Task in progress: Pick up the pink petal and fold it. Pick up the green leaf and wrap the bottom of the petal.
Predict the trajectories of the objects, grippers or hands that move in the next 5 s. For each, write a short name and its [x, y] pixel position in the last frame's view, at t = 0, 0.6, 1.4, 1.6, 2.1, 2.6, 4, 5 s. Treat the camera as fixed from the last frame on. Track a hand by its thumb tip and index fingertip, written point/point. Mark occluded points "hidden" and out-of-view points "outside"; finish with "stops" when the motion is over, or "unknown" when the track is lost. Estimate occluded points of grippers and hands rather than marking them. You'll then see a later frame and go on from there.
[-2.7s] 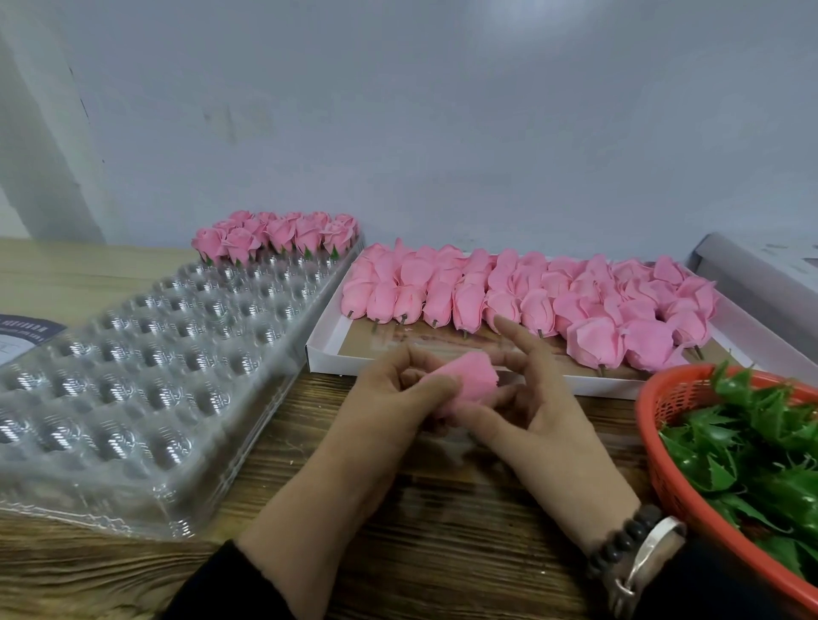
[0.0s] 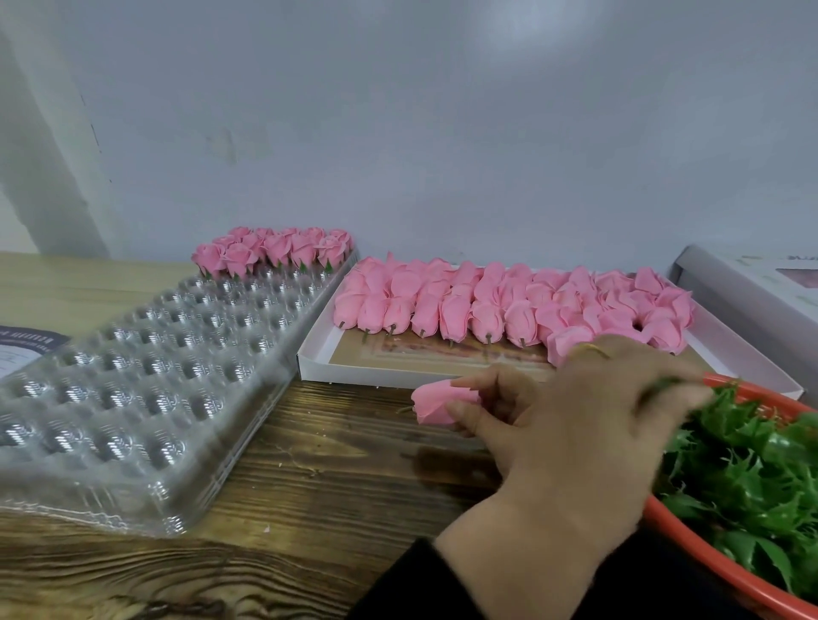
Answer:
pink foam rose bud: [442, 401] [460, 387] [436, 397] [441, 397] [453, 394] [424, 419] [391, 393] [391, 394]
green plastic leaf calyx: [657, 389] [379, 394] [406, 402] [412, 404] [427, 393] hidden [423, 416] [424, 424]
left hand: [706, 373]/[712, 380] [369, 363]/[389, 368] [405, 376]/[435, 372] [408, 373]/[441, 372] [451, 419]/[472, 374] [433, 430]/[442, 412] [433, 368]/[466, 372] [442, 375]/[455, 389]
right hand: [440, 405]/[442, 390] [462, 398]/[466, 384] [431, 412]/[425, 399] [443, 415]/[436, 402] [452, 409]/[442, 394] [423, 417]/[405, 419] [400, 438]/[417, 415] [394, 446]/[415, 412]

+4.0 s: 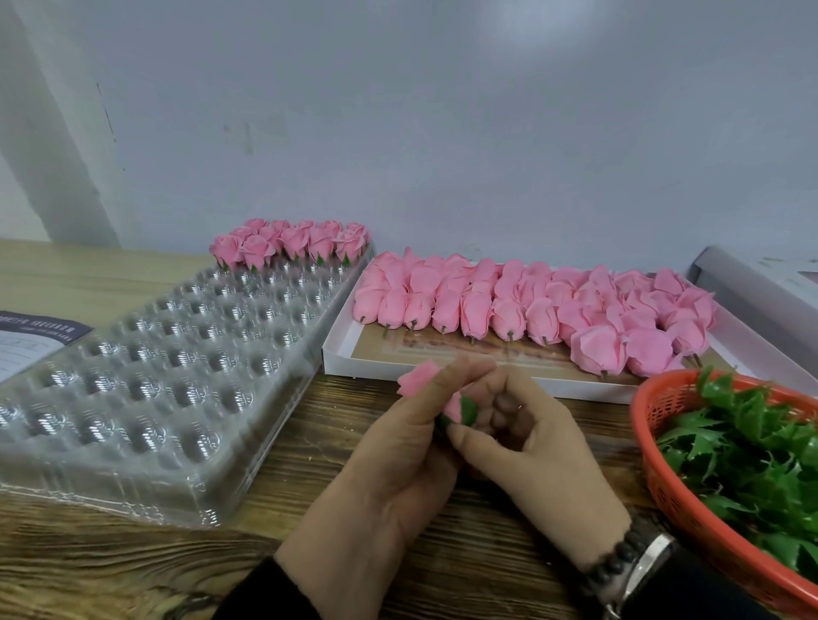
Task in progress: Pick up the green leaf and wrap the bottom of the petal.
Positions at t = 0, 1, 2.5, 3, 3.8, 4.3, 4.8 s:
pink foam rose bud: [429, 390] [428, 390] [462, 412] [476, 402] [484, 424] [499, 425] [463, 401]
green plastic leaf calyx: [461, 413] [462, 421] hidden [445, 406] hidden hidden hidden
left hand: [475, 366]/[504, 370] [483, 372]/[491, 386] [480, 417]/[486, 408] [493, 436]/[462, 364] [518, 444]/[518, 455] [523, 435]/[530, 449] [506, 410]/[506, 423]
right hand: [437, 434]/[456, 412] [430, 442]/[453, 409] [440, 429]/[433, 387] [474, 399]/[478, 394] [513, 372]/[477, 348] [443, 429]/[427, 400] [481, 399]/[465, 344]

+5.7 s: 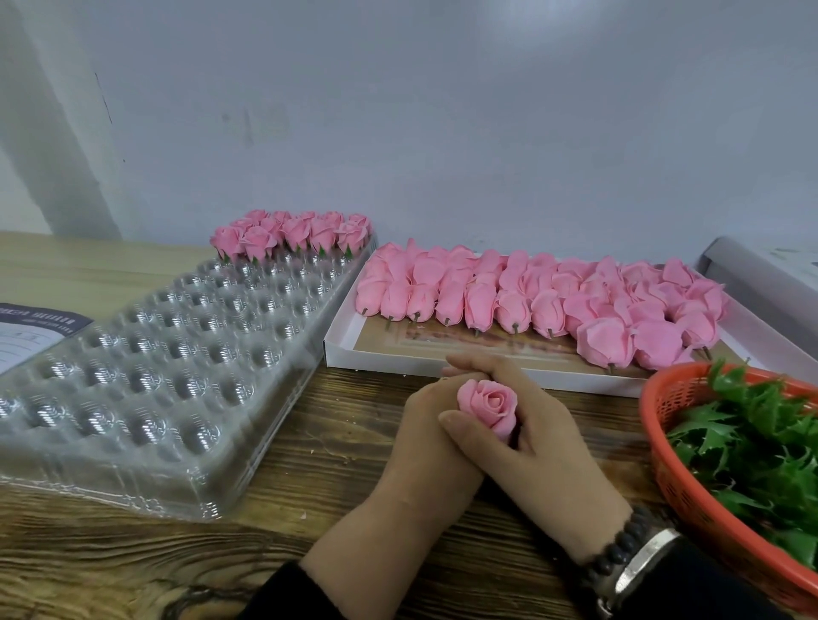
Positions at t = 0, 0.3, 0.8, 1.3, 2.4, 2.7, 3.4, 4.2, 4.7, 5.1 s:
pink foam rose bud: [488, 407] [484, 407] [506, 413] [524, 418] [494, 403] [497, 405] [503, 412] [460, 394] [463, 408] [473, 408]
left hand: [517, 412]/[520, 426] [515, 403]/[517, 413] [533, 421]/[548, 431] [510, 413]/[518, 416] [505, 400]/[516, 422] [513, 409]/[538, 418] [526, 426]/[539, 434] [472, 412]/[499, 383] [480, 423]/[475, 414] [483, 431]/[503, 357]
right hand: [445, 429]/[438, 359] [477, 391]/[453, 344] [449, 428]/[436, 367] [478, 387]/[449, 346] [472, 403]/[452, 350] [471, 384]/[434, 377] [456, 424]/[440, 367] [449, 401]/[436, 361] [449, 414]/[436, 394] [466, 426]/[447, 393]

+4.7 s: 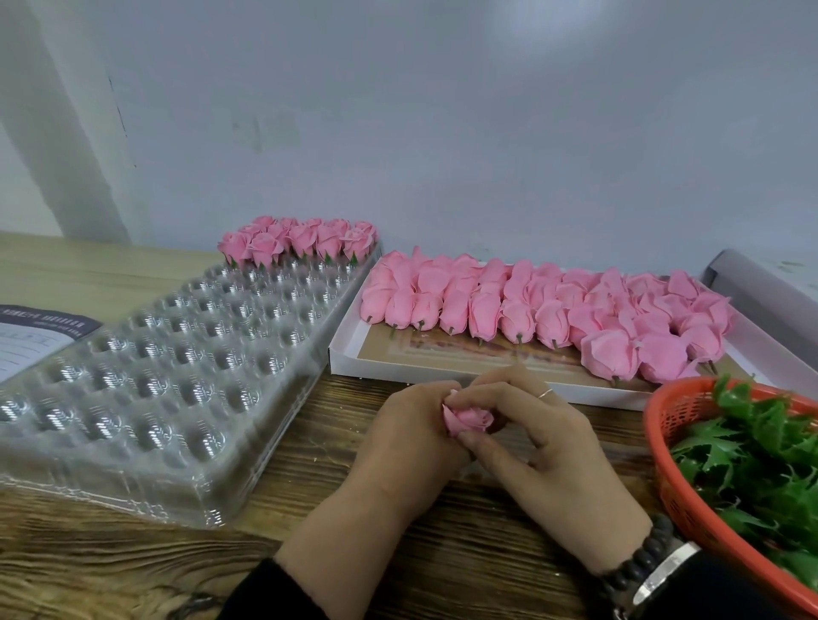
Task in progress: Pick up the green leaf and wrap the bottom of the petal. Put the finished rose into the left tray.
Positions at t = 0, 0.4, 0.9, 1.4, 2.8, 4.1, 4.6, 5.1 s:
pink foam rose bud: [467, 418] [477, 417] [495, 405] [494, 412] [288, 247] stops
left hand: [483, 434]/[478, 425] [486, 442]/[507, 368] [499, 422]/[507, 384] [501, 416]/[504, 386] [291, 262]/[283, 252] unknown
right hand: [452, 425]/[439, 405] [469, 437]/[450, 404] [474, 422]/[471, 381] [468, 424]/[481, 371] [463, 408]/[459, 420] unknown

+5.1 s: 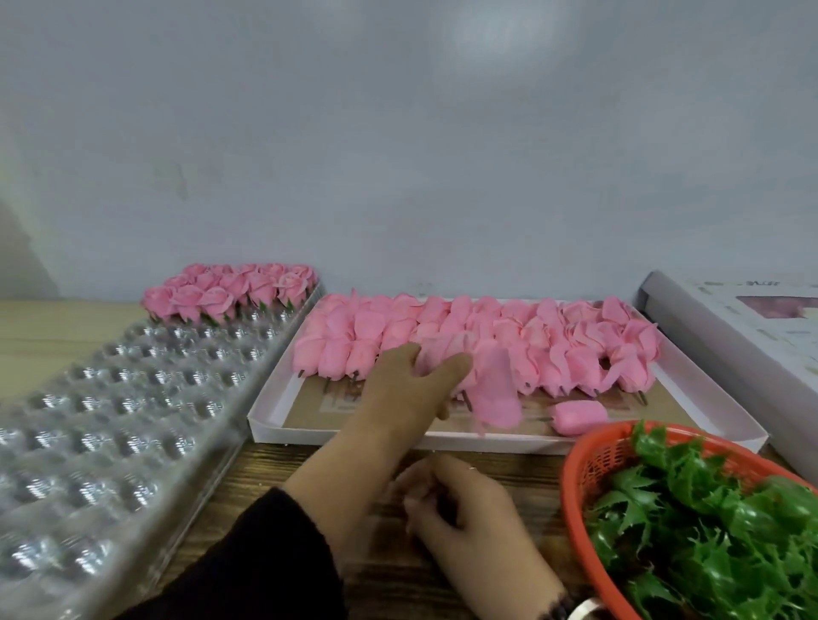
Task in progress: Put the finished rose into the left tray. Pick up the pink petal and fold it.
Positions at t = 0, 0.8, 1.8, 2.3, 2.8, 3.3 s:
pink foam rose bud: hidden [376, 452] [345, 469] [348, 475] [362, 467] [377, 508]

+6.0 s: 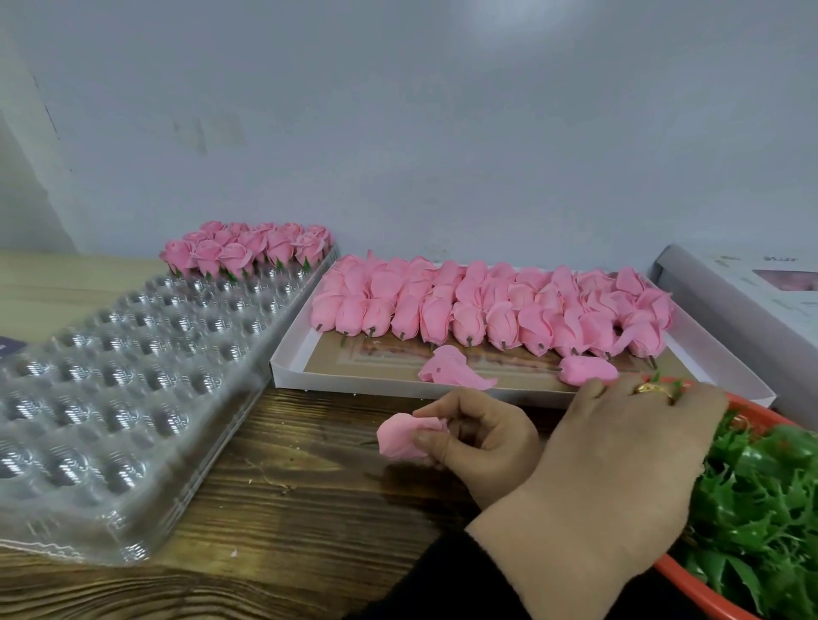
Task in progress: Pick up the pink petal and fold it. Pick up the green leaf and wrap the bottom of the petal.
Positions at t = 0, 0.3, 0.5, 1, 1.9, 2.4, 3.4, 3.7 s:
pink foam rose bud: [409, 436] [417, 424] [426, 406] [421, 404] [414, 419] [405, 448] [363, 403] [352, 401]
green plastic leaf calyx: hidden [401, 339] [338, 399] [387, 398] [384, 421] [388, 423] [398, 429] [389, 430]
right hand: [406, 435]/[404, 419] [417, 427]/[422, 428] [427, 413]/[431, 404] [417, 416]/[420, 400] [407, 425]/[400, 414] [386, 442]/[381, 450] [369, 456]/[388, 430] [358, 459]/[383, 415]

